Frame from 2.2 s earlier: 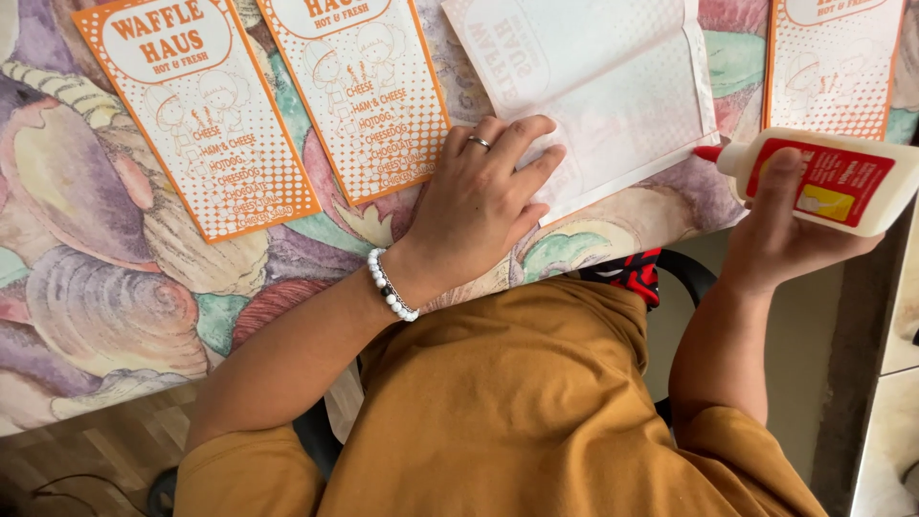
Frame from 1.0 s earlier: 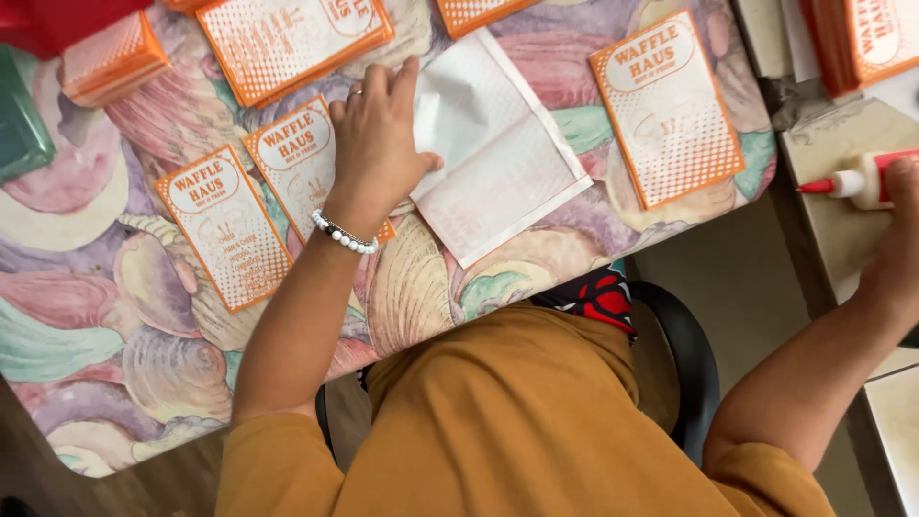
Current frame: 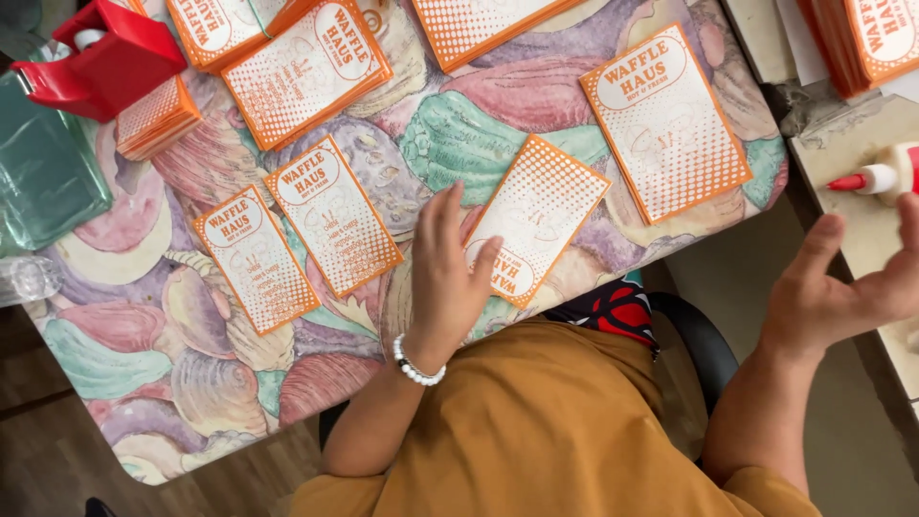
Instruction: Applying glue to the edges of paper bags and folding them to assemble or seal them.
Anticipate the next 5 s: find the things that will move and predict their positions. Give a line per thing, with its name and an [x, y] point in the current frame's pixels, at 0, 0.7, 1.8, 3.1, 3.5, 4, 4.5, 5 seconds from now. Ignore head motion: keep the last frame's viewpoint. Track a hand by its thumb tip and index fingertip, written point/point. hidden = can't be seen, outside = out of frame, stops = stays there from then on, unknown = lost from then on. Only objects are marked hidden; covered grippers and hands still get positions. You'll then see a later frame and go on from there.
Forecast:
orange and white Waffle Haus paper bag: [534, 218] [531, 253] [488, 298] [505, 260] [512, 267] [518, 269] [506, 230] [500, 229]
left hand: [496, 235]/[458, 184] [508, 295]/[475, 224] [450, 276]/[449, 266] [399, 255]/[402, 239] [402, 265]/[401, 248] [405, 264]/[406, 249] [468, 276]/[460, 225] [464, 282]/[464, 226]
right hand: [844, 213]/[907, 202] [565, 224]/[666, 122] [550, 251]/[652, 161] [611, 220]/[701, 125] [632, 222]/[735, 124] [641, 214]/[730, 122] [548, 171]/[545, 147] [515, 215]/[511, 181]

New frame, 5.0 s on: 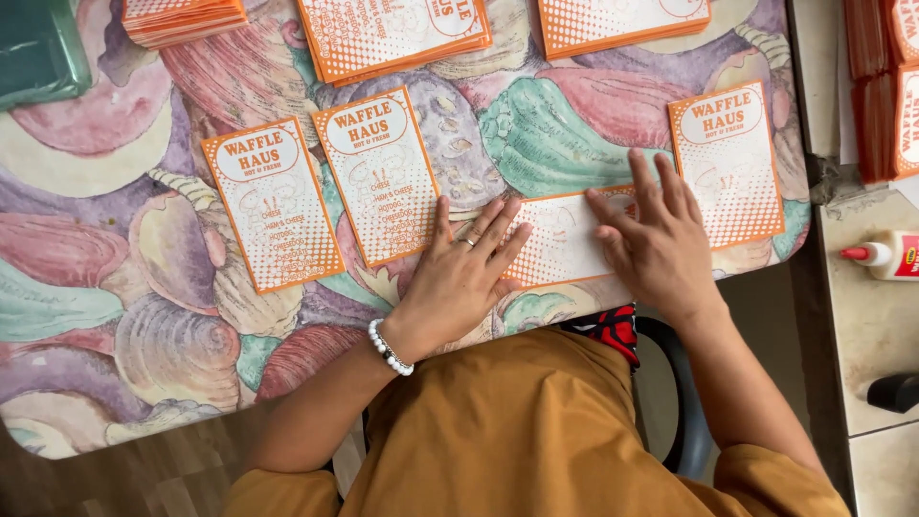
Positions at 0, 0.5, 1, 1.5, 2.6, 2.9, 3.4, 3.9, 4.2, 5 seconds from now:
orange and white Waffle Haus paper bag: [572, 237] [571, 237] [571, 235] [583, 255] [761, 181] [748, 156] stops
orange and white Waffle Haus paper bag: [379, 177] [379, 177] [379, 177] [379, 177] [412, 178] [403, 178] [560, 223] [526, 176] [547, 161] [553, 165]
left hand: [527, 283]/[532, 226] [506, 260]/[497, 212] [505, 227]/[502, 202] [557, 329]/[547, 315] [463, 254]/[465, 231] [444, 245]/[449, 217] [459, 283]/[429, 238] [495, 222]/[479, 206] [501, 218]/[487, 171] [519, 228]/[563, 193]
right hand: [595, 227]/[589, 193] [643, 216]/[635, 184] [657, 211]/[669, 180] [627, 311]/[713, 276] [805, 181]/[845, 84] [742, 161]/[822, 85] [564, 232]/[593, 164] [563, 258]/[661, 197] [615, 217]/[674, 154] [854, 283]/outside

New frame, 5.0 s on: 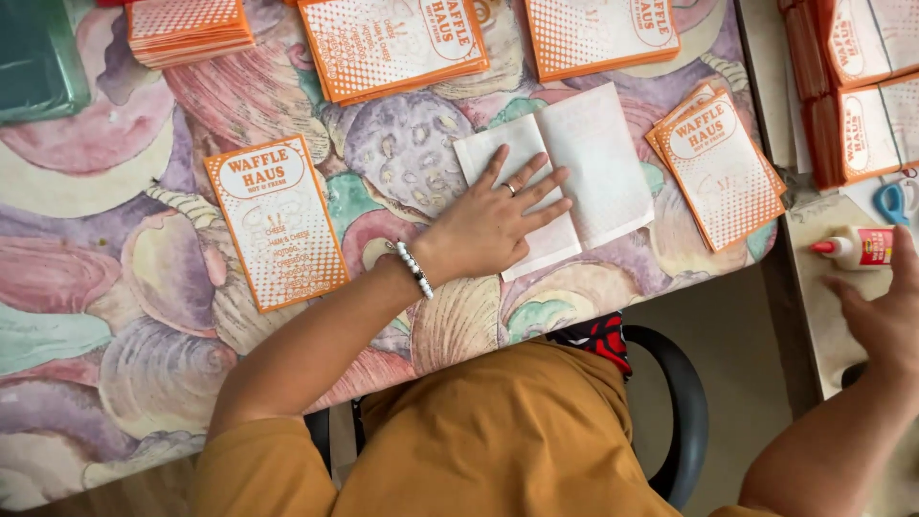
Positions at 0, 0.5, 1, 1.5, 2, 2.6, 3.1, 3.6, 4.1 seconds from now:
white glue bottle with red tip: [869, 248] [811, 257] [744, 267] [714, 272] [631, 260] [617, 249] [611, 249] [622, 247] [651, 234]
orange and white Waffle Haus paper bag: [557, 178] [562, 170] [573, 155] [568, 158] [571, 156] [566, 160] stops
left hand: [530, 238]/[570, 203] [530, 230]/[559, 205] [538, 236]/[583, 200] [547, 243]/[582, 190] [532, 253]/[574, 209] [538, 257]/[586, 199] [536, 253]/[585, 197] [530, 253]/[579, 199] [526, 252]/[581, 196]
right hand: [830, 276]/[897, 228] [896, 268]/[906, 301] [766, 280]/[834, 246] [702, 287]/[725, 258] [636, 260]/[692, 246] [619, 246]/[671, 233] [611, 250]/[666, 237] [630, 249]/[689, 247] [661, 233]/[717, 237]

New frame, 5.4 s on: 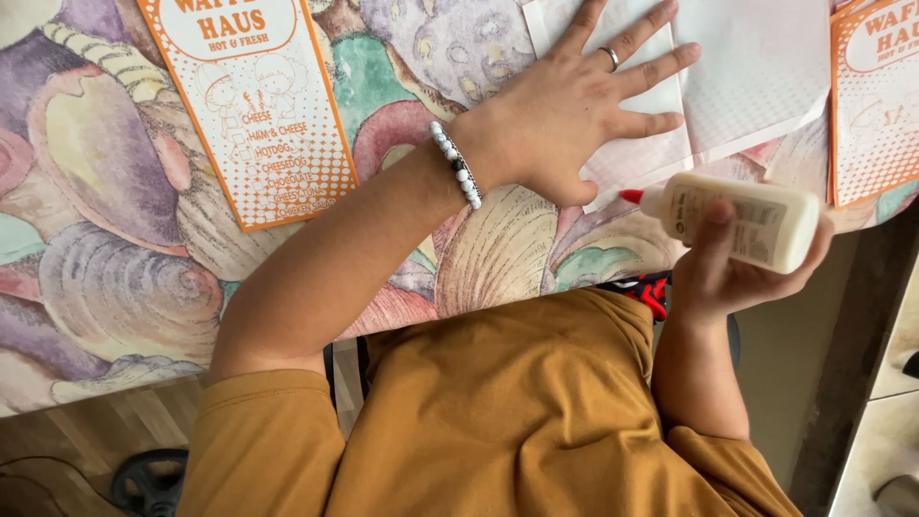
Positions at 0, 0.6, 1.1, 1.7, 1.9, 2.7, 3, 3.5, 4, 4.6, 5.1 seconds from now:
white glue bottle with red tip: [735, 220] [813, 197] outside [859, 232] [713, 258] [728, 257] [738, 251] [772, 238] [787, 232] [868, 199] [917, 190]
orange and white Waffle Haus paper bag: [682, 75] [686, 75] [683, 76] [672, 101] [659, 108] [644, 108] [644, 109] [640, 111] [643, 112] [644, 104] [650, 111]
left hand: [593, 187]/[680, 121] [588, 196]/[682, 121] [629, 171]/[667, 99] [619, 215]/[642, 175] [599, 242]/[614, 186] [581, 233]/[603, 181] [580, 228]/[603, 183] [578, 229]/[602, 182] [579, 232]/[604, 182] [585, 234]/[607, 182] [588, 233]/[613, 183]
right hand: [732, 204]/[823, 216] [805, 181]/[899, 208] outside [812, 216]/[917, 210] [669, 240]/[728, 220] [682, 236]/[762, 229] [695, 231]/[792, 228] [728, 216]/[845, 236] [740, 208]/[855, 221] [817, 179]/outside [885, 166]/outside

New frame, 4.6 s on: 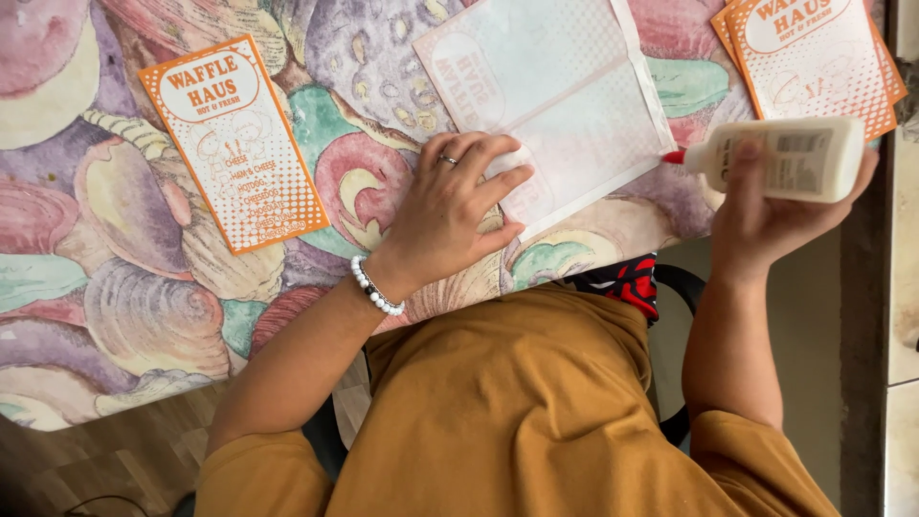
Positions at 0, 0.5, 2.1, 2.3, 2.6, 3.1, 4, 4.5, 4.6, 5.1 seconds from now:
white glue bottle with red tip: [778, 158] [815, 142] outside stops
orange and white Waffle Haus paper bag: [546, 101] [550, 106] [598, 155] [618, 159] [602, 149] [672, 195] [615, 270] [599, 262] [602, 264] [574, 242]
left hand: [521, 223]/[526, 173] [522, 222]/[528, 172] [543, 218]/[577, 173] [611, 269]/[597, 183] [599, 148]/[600, 53] [630, 172]/[604, 151] [553, 205]/[557, 201] [532, 236]/[535, 213] [530, 246]/[533, 227] [504, 214]/[502, 197]
right hand: [748, 150]/[859, 157] [798, 126]/[862, 125] unknown

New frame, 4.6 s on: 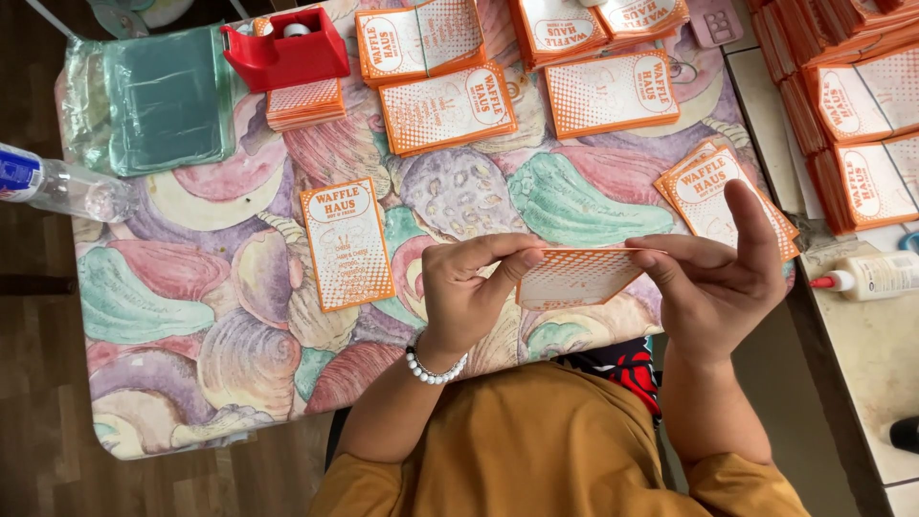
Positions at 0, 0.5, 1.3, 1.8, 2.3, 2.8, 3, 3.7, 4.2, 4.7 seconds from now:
orange and white Waffle Haus paper bag: [577, 276] [561, 262] [604, 234] [611, 242] [573, 245] [543, 252] [559, 247] [563, 246] stops
left hand: [536, 252]/[538, 245] [523, 243]/[522, 240] [514, 211]/[512, 201] [512, 210]/[514, 204] [521, 253]/[528, 220] [523, 281]/[525, 235] [522, 281]/[525, 235] [522, 280]/[525, 235] [518, 282]/[524, 231] [513, 283]/[514, 232]
right hand: [645, 252]/[739, 191] [734, 181]/[829, 122] [682, 208]/[767, 148] [695, 210]/[792, 146] [597, 200]/[603, 190] [544, 248]/[545, 220] [576, 239]/[574, 211] [599, 233]/[595, 203] [609, 225]/[606, 199] [614, 226]/[610, 197]

